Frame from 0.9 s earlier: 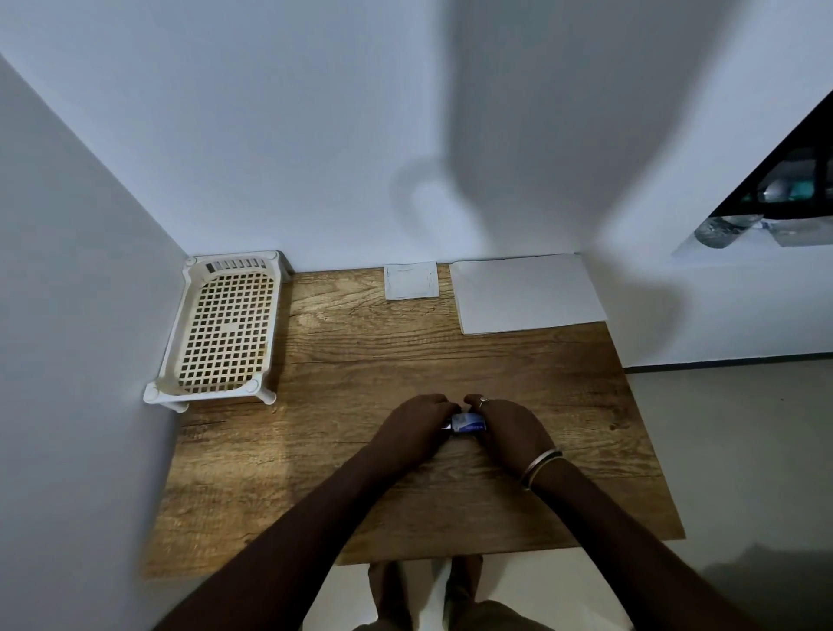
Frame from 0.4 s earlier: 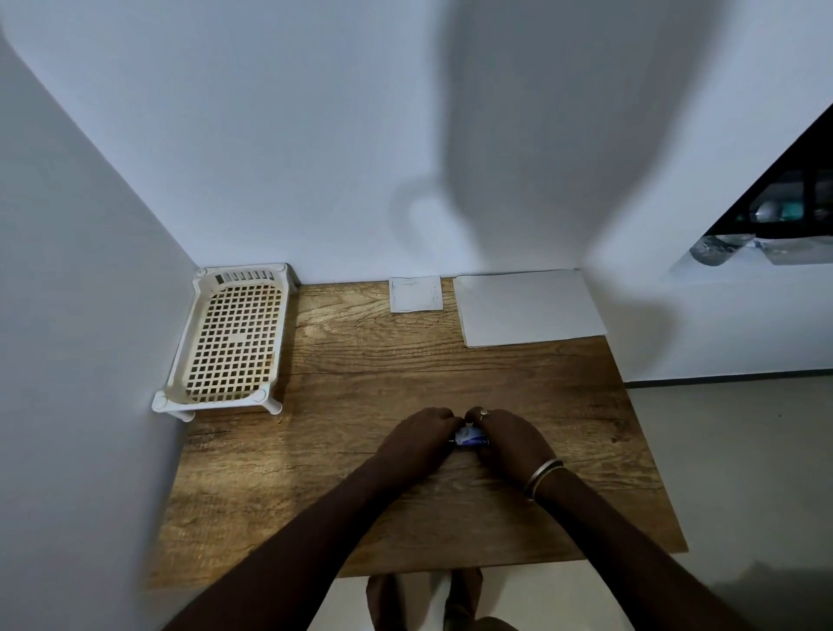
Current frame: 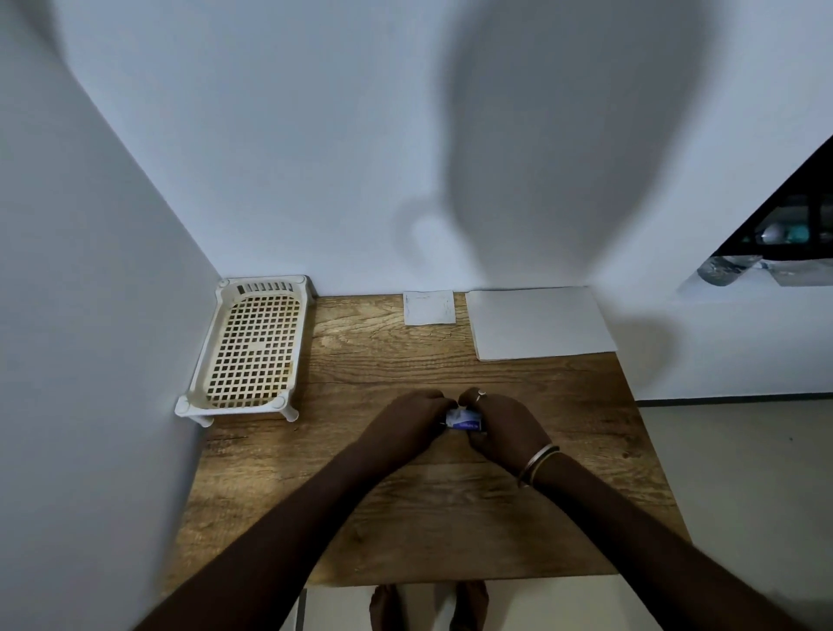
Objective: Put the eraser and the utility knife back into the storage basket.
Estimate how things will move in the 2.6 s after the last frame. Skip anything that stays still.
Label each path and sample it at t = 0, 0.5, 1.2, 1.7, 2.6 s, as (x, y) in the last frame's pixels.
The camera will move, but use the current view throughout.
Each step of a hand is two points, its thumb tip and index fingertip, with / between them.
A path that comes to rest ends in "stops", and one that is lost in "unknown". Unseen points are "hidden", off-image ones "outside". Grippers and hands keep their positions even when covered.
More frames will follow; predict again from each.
blue and white eraser: (465, 419) (353, 356) (256, 314) (262, 308) (254, 348)
left hand: (446, 423)/(454, 409) (333, 363)/(346, 345) (238, 322)/(247, 310) (247, 315)/(255, 310) (241, 354)/(247, 342)
right hand: (470, 429)/(460, 403) (363, 362)/(354, 345) (266, 320)/(261, 309) (274, 310)/(269, 305) (258, 352)/(261, 342)

